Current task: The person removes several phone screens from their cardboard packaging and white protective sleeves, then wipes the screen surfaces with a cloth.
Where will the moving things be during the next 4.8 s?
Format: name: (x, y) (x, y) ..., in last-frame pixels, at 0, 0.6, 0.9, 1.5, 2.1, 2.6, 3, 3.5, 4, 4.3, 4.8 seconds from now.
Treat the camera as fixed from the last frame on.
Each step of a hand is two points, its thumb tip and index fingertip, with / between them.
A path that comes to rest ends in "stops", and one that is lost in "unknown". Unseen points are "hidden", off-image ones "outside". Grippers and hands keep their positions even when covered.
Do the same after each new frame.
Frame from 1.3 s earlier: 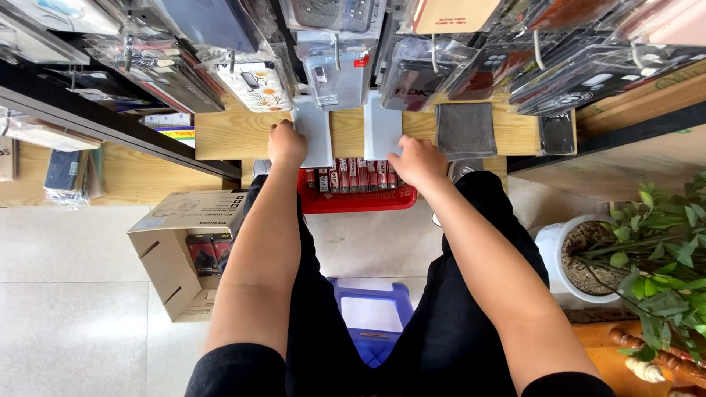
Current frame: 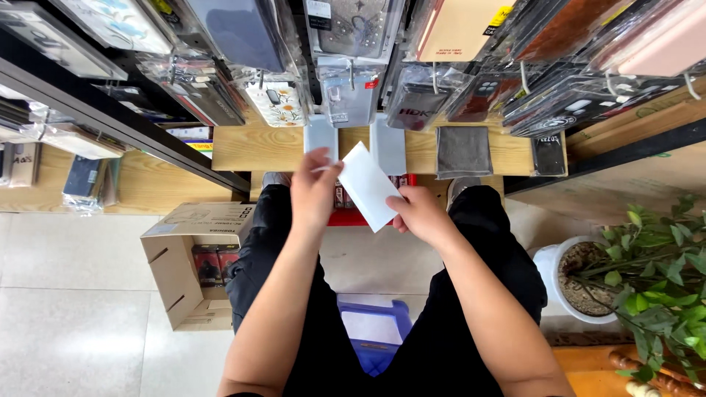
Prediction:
white protective sleeve: (368, 186) (365, 185) (355, 203) (369, 210) (402, 253) (408, 263) (415, 271) (409, 269) (394, 249) (383, 238) (370, 227)
black glass phone screen: hidden hidden hidden (372, 162) (415, 202) (424, 210) (462, 186) (441, 191) (396, 237) (385, 232) (374, 221)
left hand: (334, 160)/(315, 145) (354, 168)/(385, 152) (332, 175)/(367, 143) (361, 175)/(392, 177) (405, 217)/(434, 228) (405, 223)/(454, 249) (410, 227)/(461, 255) (394, 207)/(451, 225) (377, 195)/(417, 207) (359, 180)/(407, 191) (352, 179)/(389, 180)
right hand: (390, 200)/(390, 207) (384, 254)/(377, 264) (367, 247)/(382, 267) (363, 246)/(361, 245) (448, 221)/(393, 180) (459, 213)/(419, 177) (515, 152)/(477, 125) (490, 153)/(449, 135) (447, 172)/(409, 159) (435, 180)/(403, 161) (402, 217)/(391, 169)

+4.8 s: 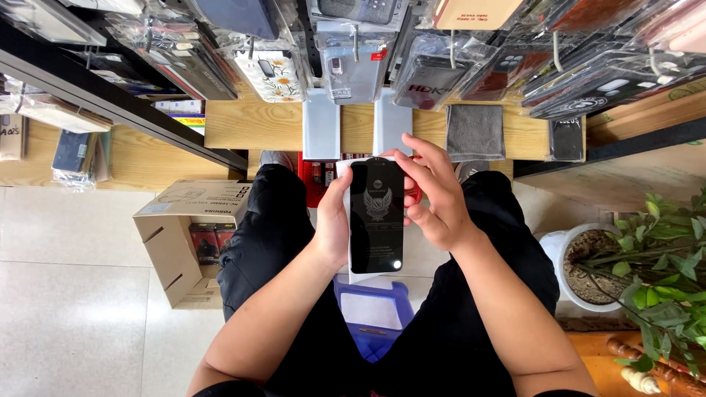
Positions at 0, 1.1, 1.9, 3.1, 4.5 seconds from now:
white protective sleeve: (372, 223) (346, 205) (379, 227) stops
black glass phone screen: (376, 215) (349, 193) (383, 226) stops
left hand: (353, 168)/(394, 170) (316, 148)/(360, 128) (368, 170)/(408, 168) (377, 182)/(407, 180) (378, 177)/(420, 177)
right hand: (408, 211)/(396, 156) (361, 287)/(332, 242) (417, 231)/(398, 173) (414, 221)/(391, 167) (407, 225)/(384, 172)

